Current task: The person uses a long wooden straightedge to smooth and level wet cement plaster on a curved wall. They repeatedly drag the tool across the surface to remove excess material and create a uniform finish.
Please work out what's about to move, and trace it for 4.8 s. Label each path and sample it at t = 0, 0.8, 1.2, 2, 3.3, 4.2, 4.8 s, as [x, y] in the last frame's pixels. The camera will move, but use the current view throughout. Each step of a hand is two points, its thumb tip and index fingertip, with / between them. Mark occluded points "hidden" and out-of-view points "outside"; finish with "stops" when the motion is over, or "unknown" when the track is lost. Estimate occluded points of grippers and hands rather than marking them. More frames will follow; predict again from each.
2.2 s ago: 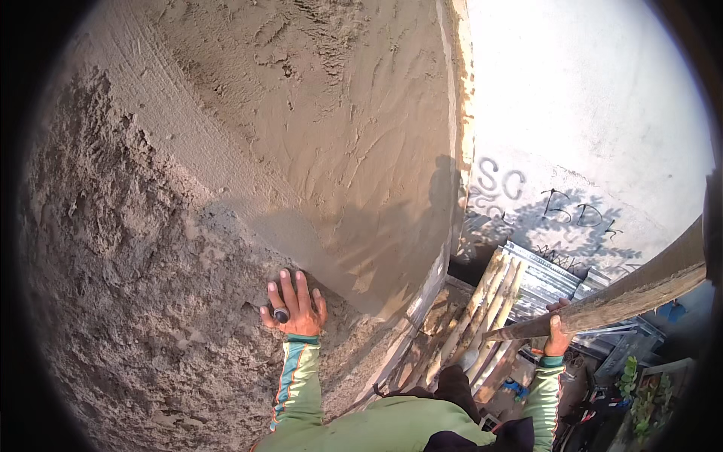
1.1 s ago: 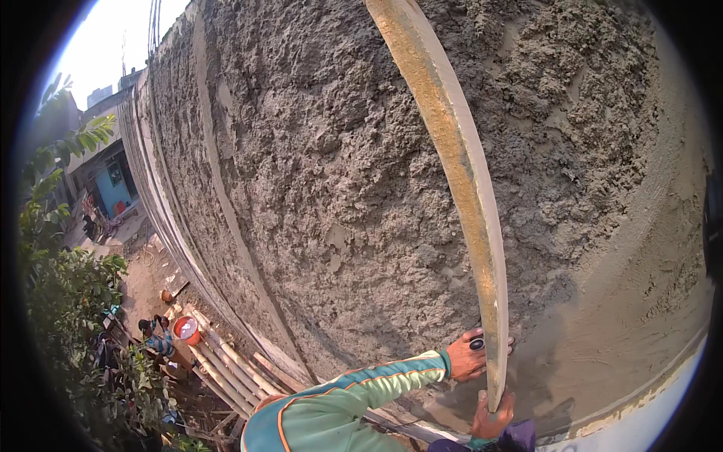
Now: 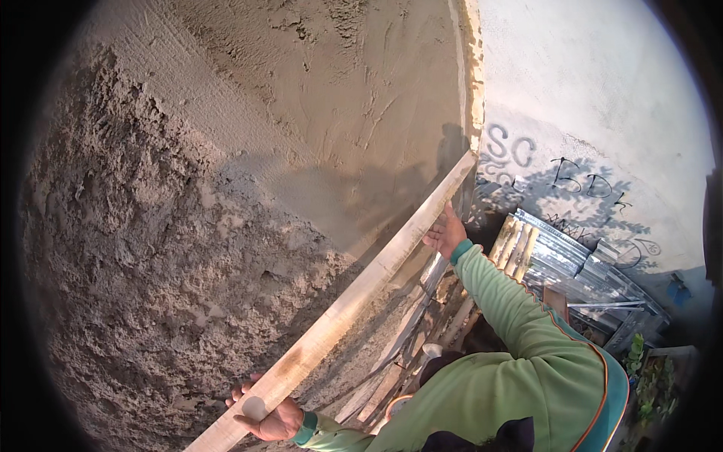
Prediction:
long wooden straightedge: [345, 311] [397, 215] [394, 221] [418, 161] [417, 158] [407, 102] [398, 88]
left hand: [236, 413]/[232, 398] [306, 343]/[309, 339] [309, 344]/[311, 339] [343, 318]/[346, 311] [336, 321]/[340, 316] [330, 305]/[328, 296] [331, 307]/[331, 298]
right hand: [449, 203]/[435, 215] [426, 156]/[431, 160] [428, 161]/[429, 163] [437, 100]/[447, 108] [436, 100]/[446, 99] [424, 59]/[432, 60] [416, 41]/[428, 40]

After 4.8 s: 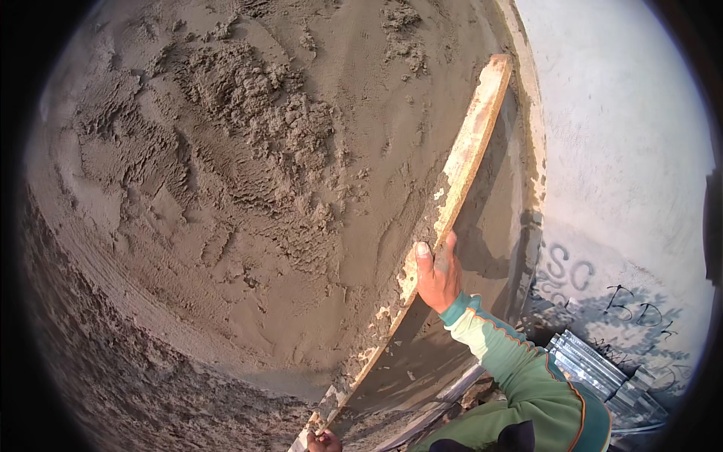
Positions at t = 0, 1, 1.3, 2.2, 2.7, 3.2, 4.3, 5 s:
long wooden straightedge: [413, 266] [335, 341] [352, 345] [367, 227] [351, 216] [316, 173] [231, 140] [319, 175]
left hand: [307, 428]/[310, 421] [295, 432]/[304, 421] [315, 441]/[320, 434] [278, 437]/[281, 427] [292, 440]/[276, 437] [244, 420]/[227, 419] [221, 388]/[199, 382] [229, 429]/[214, 413]
right hand: [425, 237]/[451, 218] [432, 99]/[443, 100] [411, 162]/[432, 151] [394, 132]/[433, 119] [389, 91]/[428, 84] [385, 17]/[424, 18] outside [399, 14]/[419, 20]

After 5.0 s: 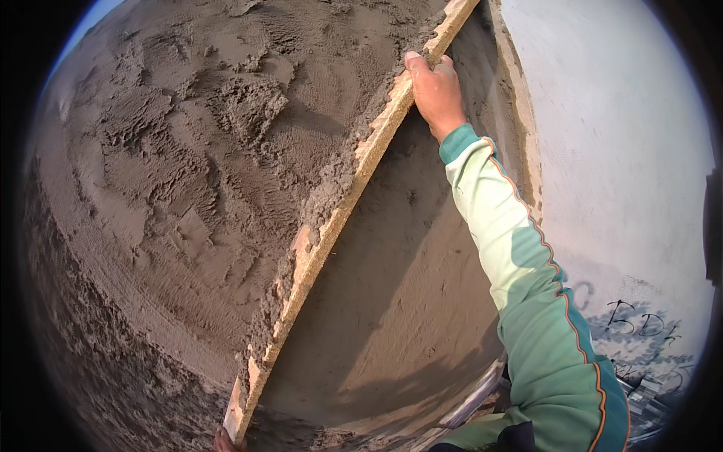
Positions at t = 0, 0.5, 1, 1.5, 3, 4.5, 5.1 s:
long wooden straightedge: [341, 206] [393, 281] [268, 175] [277, 252] [125, 248] [336, 236] [229, 135]
left hand: [235, 446]/[221, 431] outside/[234, 451] [189, 427]/[172, 418] outside [123, 391]/[98, 371] outside/[214, 444] [194, 406]/[169, 391]
right hand: [412, 56]/[428, 60] [440, 205]/[462, 196] [380, 8]/[403, 21] [346, 86]/[378, 83] outside [383, 149]/[413, 129] outside

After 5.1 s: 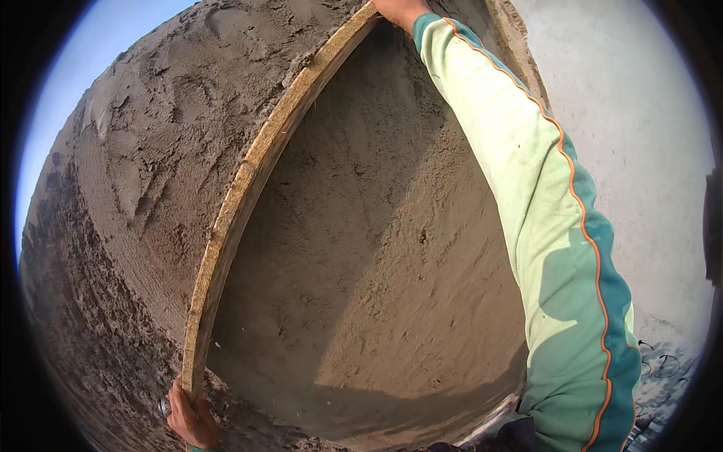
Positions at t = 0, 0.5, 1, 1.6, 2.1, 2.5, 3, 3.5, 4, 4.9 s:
long wooden straightedge: [251, 175] [286, 207] [348, 253] [395, 323] [393, 323] [365, 253] [238, 185] [307, 252] [379, 331] [299, 261]
left hand: [198, 398]/[177, 381] [202, 419]/[191, 406] [222, 440]/[210, 426] outside/[227, 444] [223, 451]/[212, 437] [215, 443]/[203, 428] [172, 403]/[157, 385] [196, 428]/[189, 416] outside/[225, 443] [195, 435]/[183, 423]
right hand: outside [387, 31]/[398, 48] [427, 119]/[442, 118] [463, 243]/[469, 238] [454, 255]/[479, 237] [424, 155]/[459, 149] outside/[386, 1] [417, 86]/[424, 99] [465, 224]/[475, 215] [391, 111]/[409, 119]

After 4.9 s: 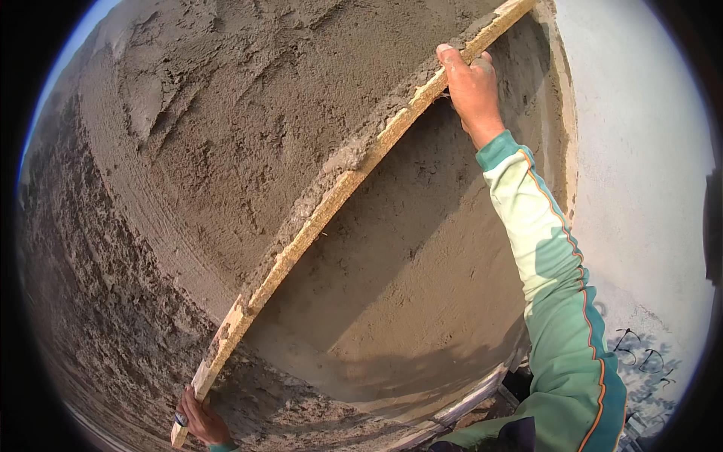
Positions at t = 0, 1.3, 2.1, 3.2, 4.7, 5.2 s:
long wooden straightedge: [339, 190] [123, 150] [190, 230] [205, 93] [336, 229] [317, 167]
left hand: [200, 401]/[187, 389] [82, 306]/[62, 285] [143, 377]/[126, 359] [136, 328]/[110, 311] [195, 413]/[180, 401] [201, 401]/[182, 386]

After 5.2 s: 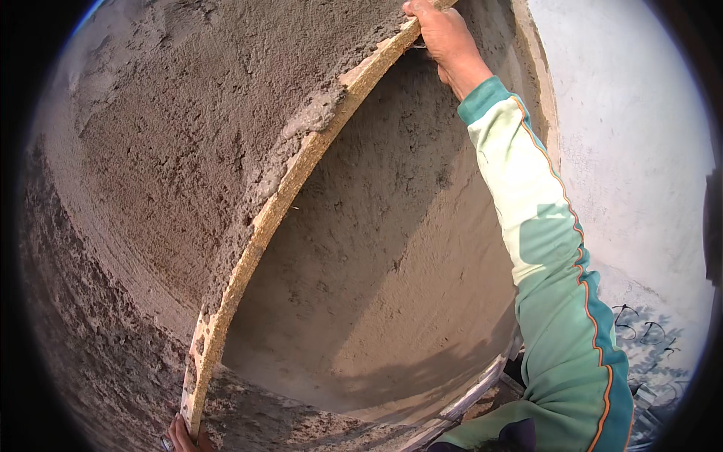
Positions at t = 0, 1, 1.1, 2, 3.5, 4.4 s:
long wooden straightedge: [282, 192] [387, 332] [383, 320] [202, 236] [466, 372] [379, 303]
left hand: [204, 433]/[184, 421] outside outside/[232, 451] [176, 416]/[157, 404] outside outside
right hand: [414, 9]/[407, 17] [427, 282]/[439, 261] [423, 269]/[441, 243] outside/[384, 5] [483, 328]/[515, 307] [388, 271]/[413, 208]

